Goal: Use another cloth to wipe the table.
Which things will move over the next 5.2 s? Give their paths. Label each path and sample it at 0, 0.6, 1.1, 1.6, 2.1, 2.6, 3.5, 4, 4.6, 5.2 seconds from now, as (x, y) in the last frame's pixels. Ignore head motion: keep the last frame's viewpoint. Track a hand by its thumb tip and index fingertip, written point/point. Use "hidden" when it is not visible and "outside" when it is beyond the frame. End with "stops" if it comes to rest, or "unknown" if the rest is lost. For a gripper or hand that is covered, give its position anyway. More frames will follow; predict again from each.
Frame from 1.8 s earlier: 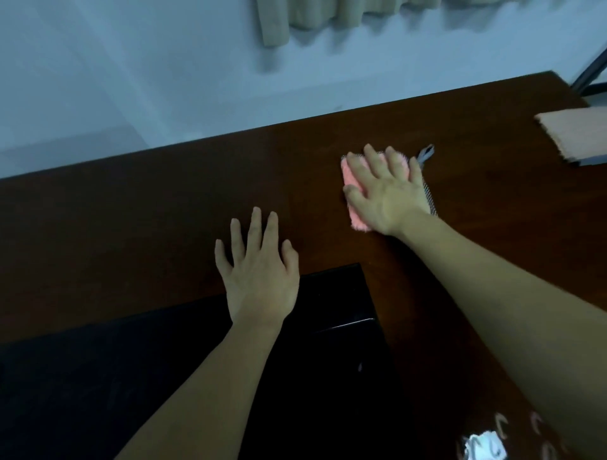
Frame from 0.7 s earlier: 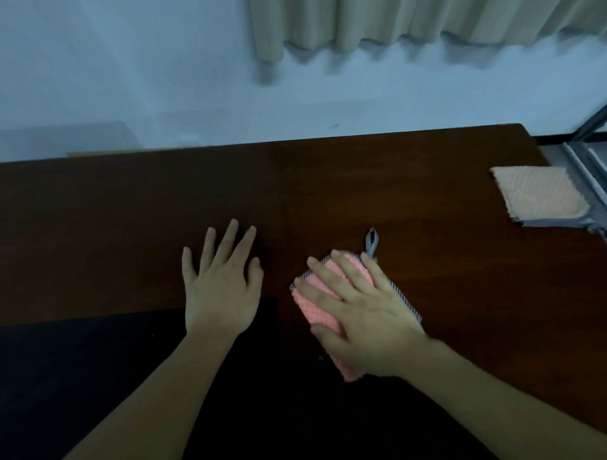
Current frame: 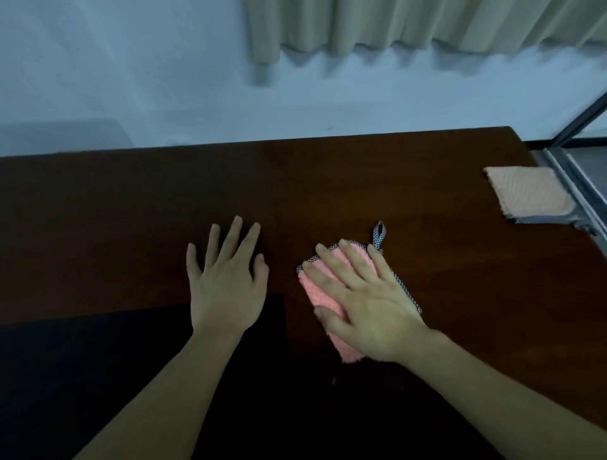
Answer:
pink cloth: (357, 298) (359, 269) (374, 224) (380, 294) (400, 281) (405, 218) (345, 254) (393, 285) (453, 293) (453, 257)
left hand: (259, 252)/(252, 218) (259, 252)/(255, 218) (260, 252)/(255, 218) (259, 254)/(253, 218) (265, 251)/(257, 213) (325, 245)/(317, 212) (253, 248)/(245, 213) (314, 244)/(307, 208) (387, 237)/(379, 201) (388, 237)/(378, 204)
right hand: (316, 309)/(304, 263) (319, 261)/(323, 221) (334, 214)/(342, 182) (338, 289)/(335, 246) (364, 280)/(358, 238) (370, 214)/(369, 180) (303, 253)/(302, 212) (358, 290)/(346, 247) (426, 298)/(409, 252) (427, 255)/(419, 214)

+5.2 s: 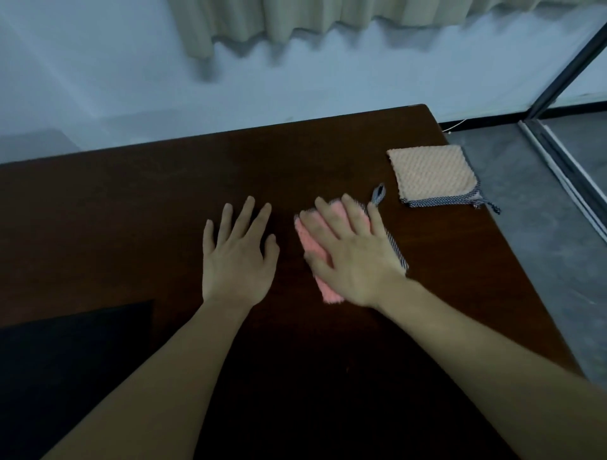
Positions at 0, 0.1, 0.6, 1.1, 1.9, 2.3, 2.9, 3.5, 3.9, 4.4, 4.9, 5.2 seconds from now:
pink cloth: (347, 248) (351, 270) (346, 224) (354, 225) (372, 237) (409, 269) (412, 263) (412, 263) (413, 253) (433, 229) (440, 209) (450, 265)
beige cloth: (434, 175) (434, 175) (434, 175) (434, 175) (434, 175) (434, 175) (422, 152) (409, 130) stops
left hand: (271, 233)/(265, 199) (271, 233)/(265, 199) (272, 232)/(266, 198) (273, 232)/(267, 198) (277, 238)/(279, 200) (329, 212)/(326, 178) (354, 199)/(345, 167) stops
right hand: (307, 249)/(304, 206) (309, 274)/(303, 230) (304, 221)/(306, 183) (310, 218)/(315, 180) (333, 225)/(332, 192) (377, 254)/(369, 218) (394, 191)/(401, 156) (392, 200)/(391, 162) (382, 246)/(383, 203) (404, 223)/(403, 185) (414, 205)/(411, 172) (421, 265)/(411, 229)

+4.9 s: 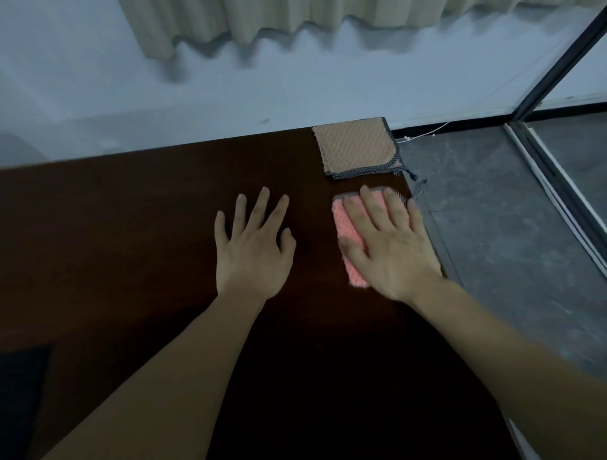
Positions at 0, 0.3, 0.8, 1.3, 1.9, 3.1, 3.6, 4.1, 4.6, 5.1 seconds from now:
pink cloth: (381, 236) (388, 298) (398, 271) (403, 296) (393, 370) (387, 282) (373, 305) (330, 409) (352, 286) (327, 381)
left hand: (287, 226)/(282, 190) (286, 227)/(281, 191) (286, 228)/(285, 194) (284, 273)/(296, 234) (284, 275)/(297, 241) (286, 273)/(298, 240) (287, 271)/(298, 238) (249, 311)/(261, 275) (224, 335)/(242, 295) (226, 331)/(241, 292)
right hand: (346, 236)/(351, 196) (349, 303)/(347, 259) (356, 272)/(360, 225) (359, 293)/(373, 243) (348, 393)/(352, 314) (342, 283)/(351, 241) (329, 306)/(336, 260) (279, 430)/(279, 364) (307, 290)/(318, 246) (277, 394)/(279, 335)

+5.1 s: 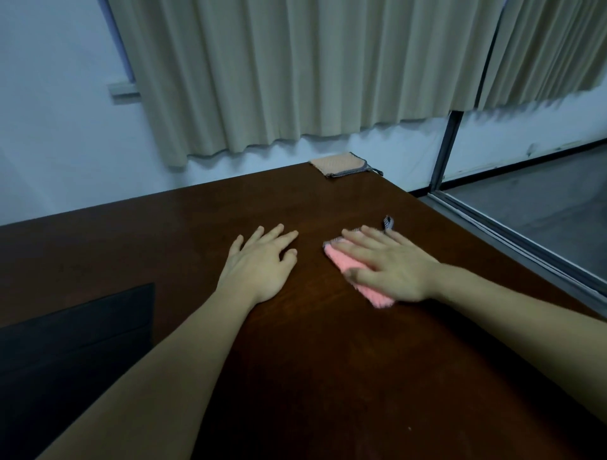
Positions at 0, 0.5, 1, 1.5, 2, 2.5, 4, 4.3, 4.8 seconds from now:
pink cloth: (376, 266) (362, 274) (351, 227) (340, 296) (315, 256) (307, 260) (244, 332) (252, 283) (242, 271)
left hand: (294, 245)/(296, 227) (295, 246)/(297, 227) (294, 246)/(295, 227) (246, 262)/(252, 239) (232, 271)/(236, 249) (232, 272)/(236, 247) (158, 292)/(164, 265) stops
right hand: (345, 268)/(333, 237) (328, 277)/(318, 244) (324, 226)/(323, 205) (307, 301)/(294, 265) (283, 256)/(279, 229) (273, 262)/(270, 232) (203, 347)/(192, 300) (215, 290)/(213, 257) (203, 274)/(206, 244)

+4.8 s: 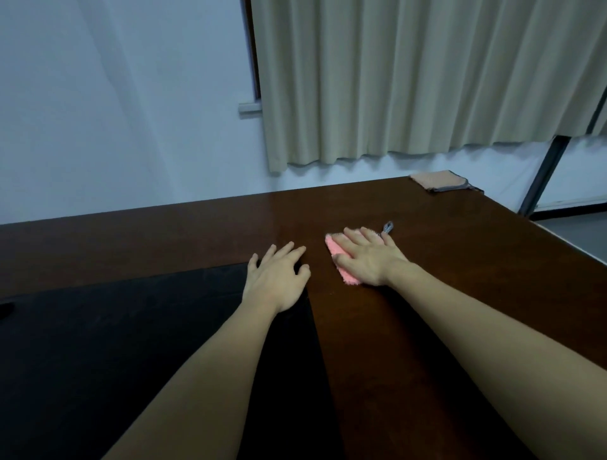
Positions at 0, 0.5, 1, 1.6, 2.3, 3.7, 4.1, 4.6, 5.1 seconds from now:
pink cloth: (363, 256) (352, 291) (322, 279) (302, 248) (286, 291) (241, 306) (241, 268) (212, 325) (198, 284)
left hand: (305, 261)/(303, 243) (228, 270)/(231, 253) (223, 275)/(226, 256) (224, 274)/(228, 255) (183, 281)/(189, 262) (169, 287)/(177, 266) (169, 287)/(177, 265) (124, 287)/(134, 264) (101, 296)/(113, 276)
right hand: (335, 253)/(333, 232) (319, 291)/(311, 263) (291, 277)/(288, 251) (274, 246)/(275, 227) (255, 294)/(250, 265) (206, 312)/(203, 282) (209, 268)/(213, 246) (176, 335)/(173, 299) (163, 285)/(168, 260)

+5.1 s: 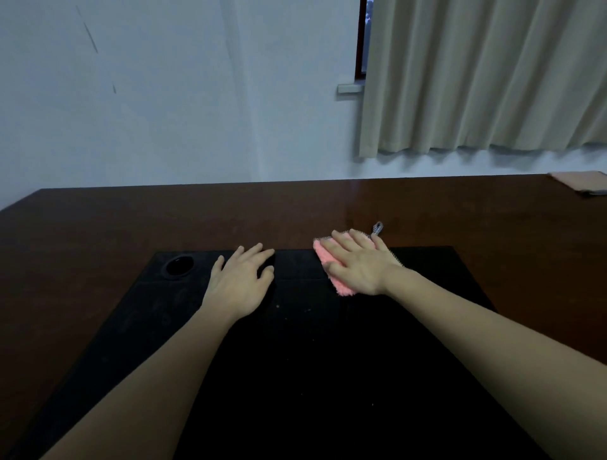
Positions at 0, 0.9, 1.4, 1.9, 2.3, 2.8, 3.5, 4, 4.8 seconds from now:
pink cloth: (355, 264) (334, 271) (331, 261) (308, 301) (292, 250) (269, 301) (247, 297) (239, 260) (220, 297)
left hand: (270, 263)/(272, 246) (268, 264)/(271, 245) (270, 264)/(273, 244) (215, 262)/(217, 244) (198, 268)/(202, 250) (196, 268)/(200, 250) (177, 264)/(180, 243) (138, 286)/(146, 265) (170, 291)/(180, 265)
right hand: (326, 260)/(321, 237) (304, 270)/(299, 245) (301, 259)/(298, 234) (277, 309)/(267, 276) (262, 248)/(263, 228) (237, 308)/(230, 275) (213, 306)/(207, 276) (208, 260)/(209, 237) (232, 287)/(234, 261)

